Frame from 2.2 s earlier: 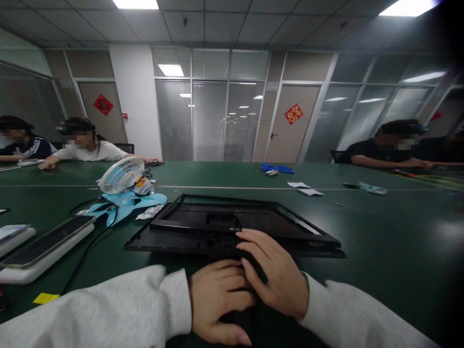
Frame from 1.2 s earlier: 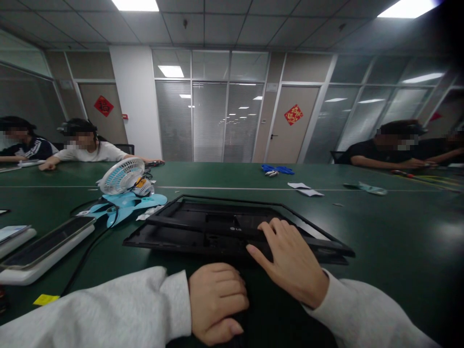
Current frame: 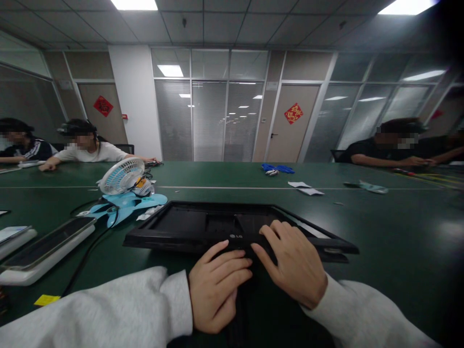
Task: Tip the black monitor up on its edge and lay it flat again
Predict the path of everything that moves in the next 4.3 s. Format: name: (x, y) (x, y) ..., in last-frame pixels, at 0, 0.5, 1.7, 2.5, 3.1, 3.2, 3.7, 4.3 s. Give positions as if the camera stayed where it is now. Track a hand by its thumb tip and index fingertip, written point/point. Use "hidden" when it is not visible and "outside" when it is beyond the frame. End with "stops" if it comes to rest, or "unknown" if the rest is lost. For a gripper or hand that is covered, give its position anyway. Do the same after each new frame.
left hand: (232, 294)/(256, 278) (233, 293)/(256, 267) stops
right hand: (256, 244)/(261, 238) (255, 242)/(262, 238) (255, 246)/(252, 236) (256, 246)/(251, 234) (255, 247)/(251, 237) stops

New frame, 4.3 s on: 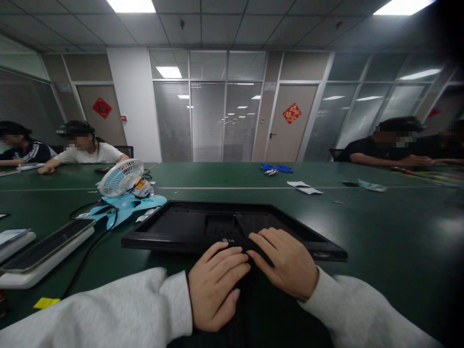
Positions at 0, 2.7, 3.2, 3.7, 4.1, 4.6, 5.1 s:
left hand: (233, 295)/(253, 268) (174, 184)/(168, 183) unknown
right hand: (251, 251)/(250, 238) (270, 195)/(272, 189) (240, 195)/(242, 193) (226, 209)/(226, 205) (224, 208)/(224, 202) (222, 209)/(214, 200) (220, 200)/(218, 197)

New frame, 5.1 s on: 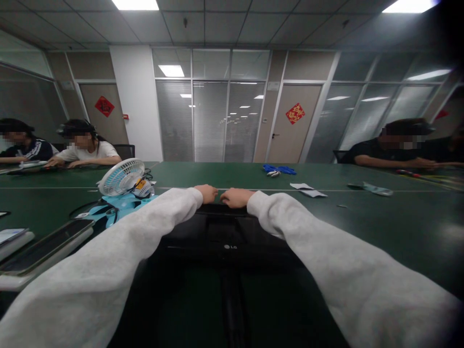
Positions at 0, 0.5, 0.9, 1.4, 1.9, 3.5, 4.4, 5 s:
black monitor housing with stand: (231, 233) (231, 233) (232, 236) (249, 219) (325, 216) (335, 219) stops
black LG monitor bezel frame: (231, 229) (231, 229) (232, 232) (249, 214) (326, 211) (338, 213) stops
left hand: (219, 200)/(218, 196) (241, 287)/(256, 253) outside/(265, 342) outside/(256, 298) outside/(245, 306) outside/(244, 306) outside/(245, 306) outside/(248, 308)
right hand: (221, 205)/(220, 202) (245, 289)/(224, 253) (244, 272)/(233, 246) (252, 240)/(248, 221) (298, 217)/(306, 212) (337, 215)/(352, 227) unknown

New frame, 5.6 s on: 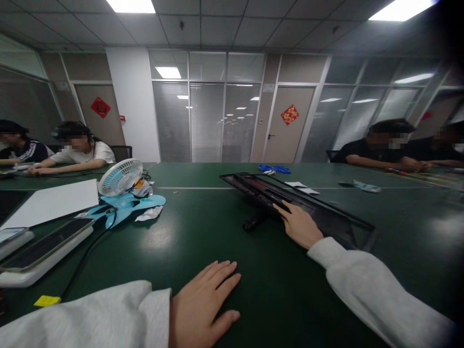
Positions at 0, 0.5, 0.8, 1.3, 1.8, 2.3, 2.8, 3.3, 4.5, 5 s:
black monitor housing with stand: (291, 204) (247, 209) (241, 216) (238, 222) (238, 223) (238, 223) (238, 223) (238, 223) (237, 228) (235, 228)
black LG monitor bezel frame: (296, 197) (249, 201) (246, 207) (244, 211) (244, 211) (244, 211) (244, 212) (245, 212) (242, 216) (238, 221)
left hand: (238, 321)/(245, 277) (230, 316)/(249, 270) (225, 322)/(252, 278) (244, 345)/(261, 295) outside/(253, 277) (229, 329)/(249, 282) (239, 338)/(255, 284) (247, 328)/(253, 284) (243, 327)/(249, 271) (236, 298)/(240, 250)
right hand: (285, 217)/(275, 206) (263, 229)/(246, 217) (263, 238)/(244, 225) (267, 247)/(244, 233) (258, 272)/(244, 231) (257, 251)/(244, 233) (256, 233)/(248, 218) (257, 229)/(252, 217) (258, 248)/(258, 227) (255, 257)/(257, 230)

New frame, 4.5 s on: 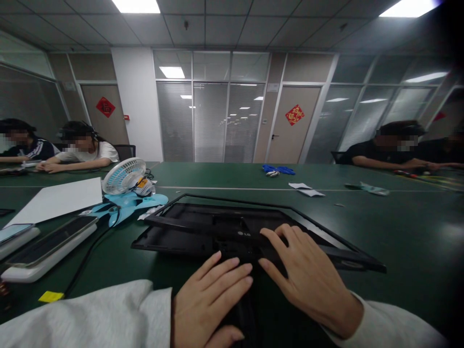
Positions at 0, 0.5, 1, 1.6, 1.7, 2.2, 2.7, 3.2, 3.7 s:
black LG monitor bezel frame: (245, 221) (241, 227) (240, 227) (239, 227) (238, 228) stops
left hand: (245, 343)/(252, 282) (238, 309)/(242, 258) (236, 308)/(243, 259) (236, 308)/(242, 260) (236, 308)/(243, 260) (235, 307)/(243, 261) (236, 308)/(243, 262) (234, 284)/(239, 242) (174, 231)/(164, 214)
right hand: (261, 256)/(262, 233) (258, 265)/(260, 236) (259, 260)/(260, 236) (265, 250)/(256, 236) (263, 251)/(255, 237) (265, 250)/(255, 239) (260, 265)/(246, 247) (262, 261)/(246, 239) (318, 248)/(293, 236)

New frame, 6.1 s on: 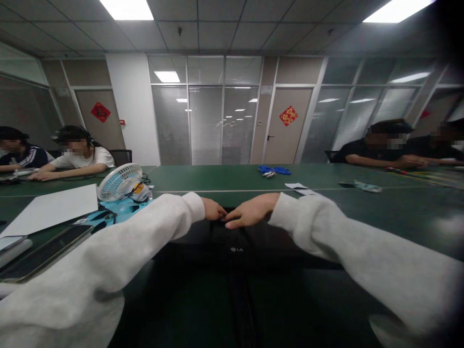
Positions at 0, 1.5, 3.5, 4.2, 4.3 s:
black monitor housing with stand: (233, 237) (292, 211) (338, 216) (342, 223) (343, 223)
black LG monitor bezel frame: (233, 233) (292, 206) (340, 211) (345, 216) (345, 216)
left hand: (224, 217)/(227, 216) (236, 319)/(240, 276) unknown
right hand: (228, 229)/(225, 225) (269, 214)/(271, 205) (325, 208)/(336, 218) (306, 217)/(312, 208) (304, 216)/(311, 208)

